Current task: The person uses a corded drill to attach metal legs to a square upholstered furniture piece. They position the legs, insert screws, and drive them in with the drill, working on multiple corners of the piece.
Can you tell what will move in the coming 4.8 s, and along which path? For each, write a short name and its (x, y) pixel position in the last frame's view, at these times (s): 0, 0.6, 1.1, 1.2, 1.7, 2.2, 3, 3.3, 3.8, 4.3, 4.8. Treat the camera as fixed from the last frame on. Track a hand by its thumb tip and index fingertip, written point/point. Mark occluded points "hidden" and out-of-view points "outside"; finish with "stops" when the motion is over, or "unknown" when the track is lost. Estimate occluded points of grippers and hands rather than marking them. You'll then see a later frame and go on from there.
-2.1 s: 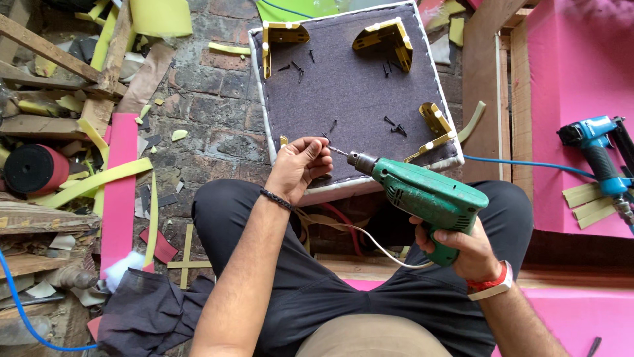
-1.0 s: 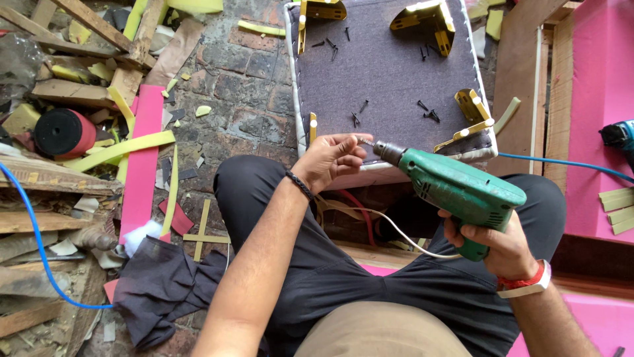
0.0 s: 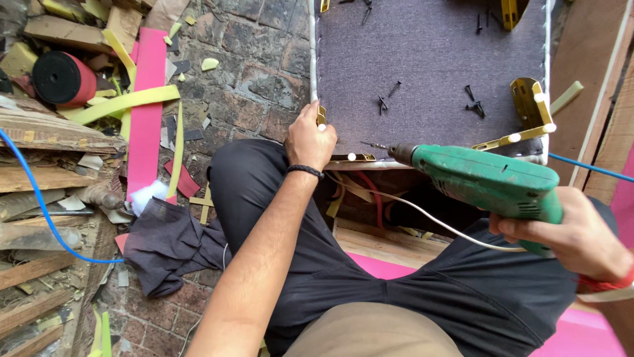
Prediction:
green corded drill: (487, 182) (493, 188) (495, 189) (495, 190) (490, 188) (478, 183) (450, 185) (447, 179) (434, 172) (415, 162) (412, 166)
square upholstered stool with grey underside: (428, 55) (428, 55) (428, 55) (428, 55) (428, 55) (428, 55) (428, 55) (428, 55) (428, 55) (428, 55) (420, 42)
gold metal corner leg: (329, 151) (331, 154) (330, 155) (329, 156) (331, 154) (331, 155) (333, 152) (329, 152) (323, 149) (318, 145) (316, 144)
black screw: (368, 143) (373, 159) (375, 161) (375, 161) (376, 163) (373, 162) hidden hidden hidden hidden hidden
left hand: (325, 124)/(317, 100) (326, 133)/(316, 104) (327, 131)/(318, 102) (327, 131)/(321, 105) (329, 129)/(320, 101) (328, 136)/(317, 108) (325, 139)/(316, 110) (324, 141)/(315, 110) (318, 137)/(312, 108) (314, 133)/(306, 106) (313, 127)/(314, 101)
right hand: (508, 225)/(503, 219) (525, 232)/(517, 216) (527, 236)/(524, 221) (528, 236)/(525, 221) (528, 232)/(522, 220) (509, 226)/(504, 205) (496, 219)/(478, 190) (494, 207)/(470, 175) (483, 199)/(470, 175) (465, 182)/(445, 162) (457, 184)/(456, 169)

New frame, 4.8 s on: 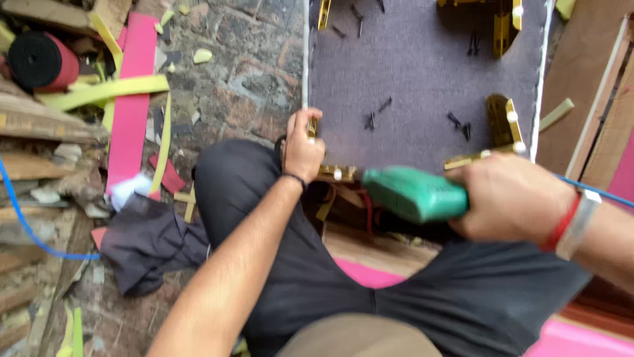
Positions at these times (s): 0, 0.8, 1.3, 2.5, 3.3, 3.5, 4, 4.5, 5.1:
green corded drill: (411, 192) (471, 185) (472, 182) (500, 174) (466, 150) (459, 144) (452, 128) (408, 105) (386, 110)
black screw: hidden hidden hidden hidden (357, 105) (352, 106) (349, 103) (337, 122) (332, 126)
left hand: (313, 139)/(316, 114) (314, 97)/(322, 113) (314, 103)/(330, 109) (380, 116)/(380, 107) (351, 105)/(354, 104) (347, 102)/(351, 101) (343, 103)/(347, 101) (315, 115)/(341, 118) (313, 120)/(335, 120)
right hand: (454, 215)/(454, 199) (476, 236)/(460, 215) (476, 235)/(460, 211) (499, 226)/(487, 202) (474, 207)/(461, 186) (471, 202)/(458, 185) (466, 187)/(458, 167) (444, 149)/(466, 146) (422, 147)/(439, 137)

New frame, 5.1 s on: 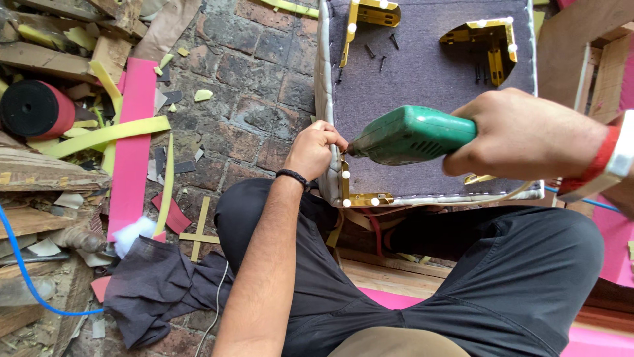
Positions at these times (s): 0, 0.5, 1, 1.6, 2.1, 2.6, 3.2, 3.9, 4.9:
green corded drill: (408, 136) (397, 138) (397, 134) (393, 126) (471, 145) (503, 157) (489, 161) (410, 158) (401, 166)
black screw: hidden hidden hidden hidden (372, 131) (379, 135) (367, 153) hidden hidden
left hand: (325, 148)/(346, 147) (323, 145)/(336, 147) (328, 143)/(340, 138) (325, 144)/(334, 142) (364, 133)/(360, 130) (378, 145)/(378, 131) (365, 154)/(370, 152) (322, 189)/(342, 161) (324, 186)/(344, 159)
right hand: (450, 169)/(463, 157) (439, 164)/(445, 152) (445, 152)/(439, 138) (435, 143)/(436, 129) (498, 189)/(492, 182) (525, 203)/(505, 189) (519, 208)/(496, 193) (441, 188)/(458, 182) (433, 197)/(449, 187)

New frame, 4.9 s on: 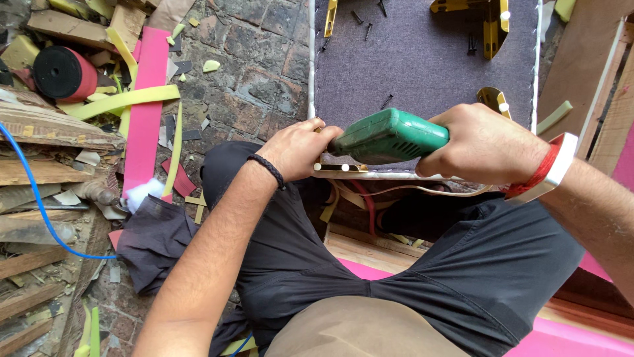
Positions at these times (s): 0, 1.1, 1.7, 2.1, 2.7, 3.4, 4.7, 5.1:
green corded drill: (386, 137) (376, 141) (372, 146) (370, 155) (360, 165) (453, 153) (444, 161) (437, 119)
square upholstered stool with grey underside: (424, 71) (424, 71) (420, 80) (418, 84) (415, 89) (411, 79) stops
black screw: (386, 101) (386, 101) (386, 101) (386, 101) (386, 101) hidden (346, 138) (341, 151)
left hand: (316, 158)/(338, 131) (312, 163)/(330, 138) (313, 92)/(314, 91) (314, 97)/(311, 91) (312, 106)/(305, 100) (348, 95)/(347, 86) (335, 128)/(338, 124) (334, 143)/(340, 139)
right hand: (416, 171)/(437, 162) (414, 169)/(424, 156) (410, 172)/(416, 160) (410, 178)/(404, 159) (406, 176)/(393, 158) (453, 197)/(445, 176) (458, 205)/(438, 174) (472, 154)/(458, 150)

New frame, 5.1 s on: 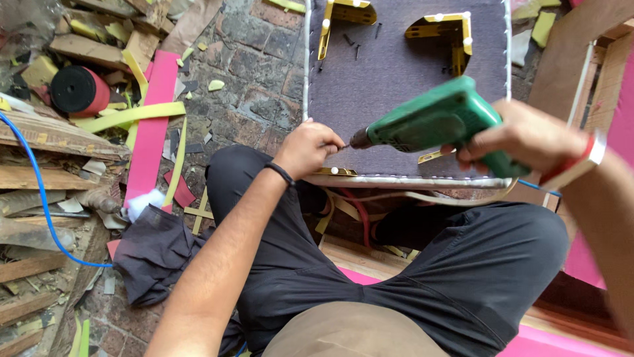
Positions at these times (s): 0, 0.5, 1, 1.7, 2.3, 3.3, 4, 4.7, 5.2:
green corded drill: (431, 121) (366, 104) (371, 123) (364, 142) (349, 122) (328, 120) (325, 120) (336, 132) (355, 135)
left hand: (335, 148)/(341, 144) (308, 176)/(328, 147) (311, 187)/(329, 151) (295, 149)/(309, 126) (315, 119)/(318, 122) (293, 83)/(340, 75) (306, 101)/(327, 93) (322, 113)/(341, 108) (353, 104)/(369, 110)
right hand: (464, 152)/(452, 150) (401, 122)/(425, 118) (408, 136)/(423, 126) (402, 147)/(410, 140) (388, 134)/(406, 134) (369, 129)/(380, 121) (360, 127)/(376, 126) (363, 145)/(377, 142) (378, 156)/(387, 157)

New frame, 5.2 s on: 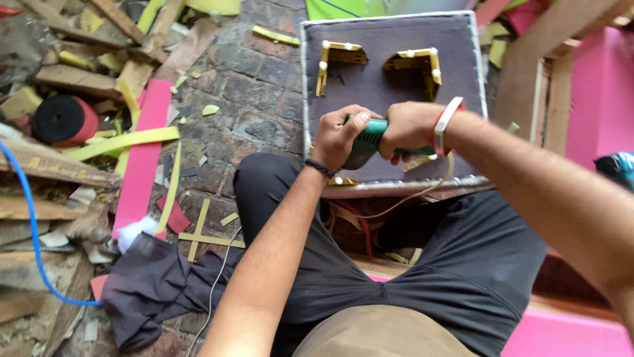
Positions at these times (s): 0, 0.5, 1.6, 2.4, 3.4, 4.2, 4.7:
green corded drill: (367, 142) (446, 119) (480, 123) (437, 172) (318, 54) (312, 50) (312, 53)
square upholstered stool with grey underside: (394, 103) (396, 99) (390, 105) (392, 115) (387, 117) (391, 120) (391, 123)
gold metal corner leg: (337, 180) (327, 164) (291, 145) (273, 96) (276, 107) (276, 112) (275, 114)
left hand: (366, 114)/(377, 120) (328, 152)/(313, 141) (284, 134)/(282, 114) (288, 104)/(271, 99) (294, 129)/(270, 108) (300, 131)/(272, 114) (300, 136)/(272, 118)
right hand: (388, 159)/(395, 160) (463, 157)/(444, 142) (459, 148)/(461, 138) (412, 190)/(413, 180) (333, 70)/(341, 74) (330, 64)/(344, 67) (329, 67)/(346, 69)

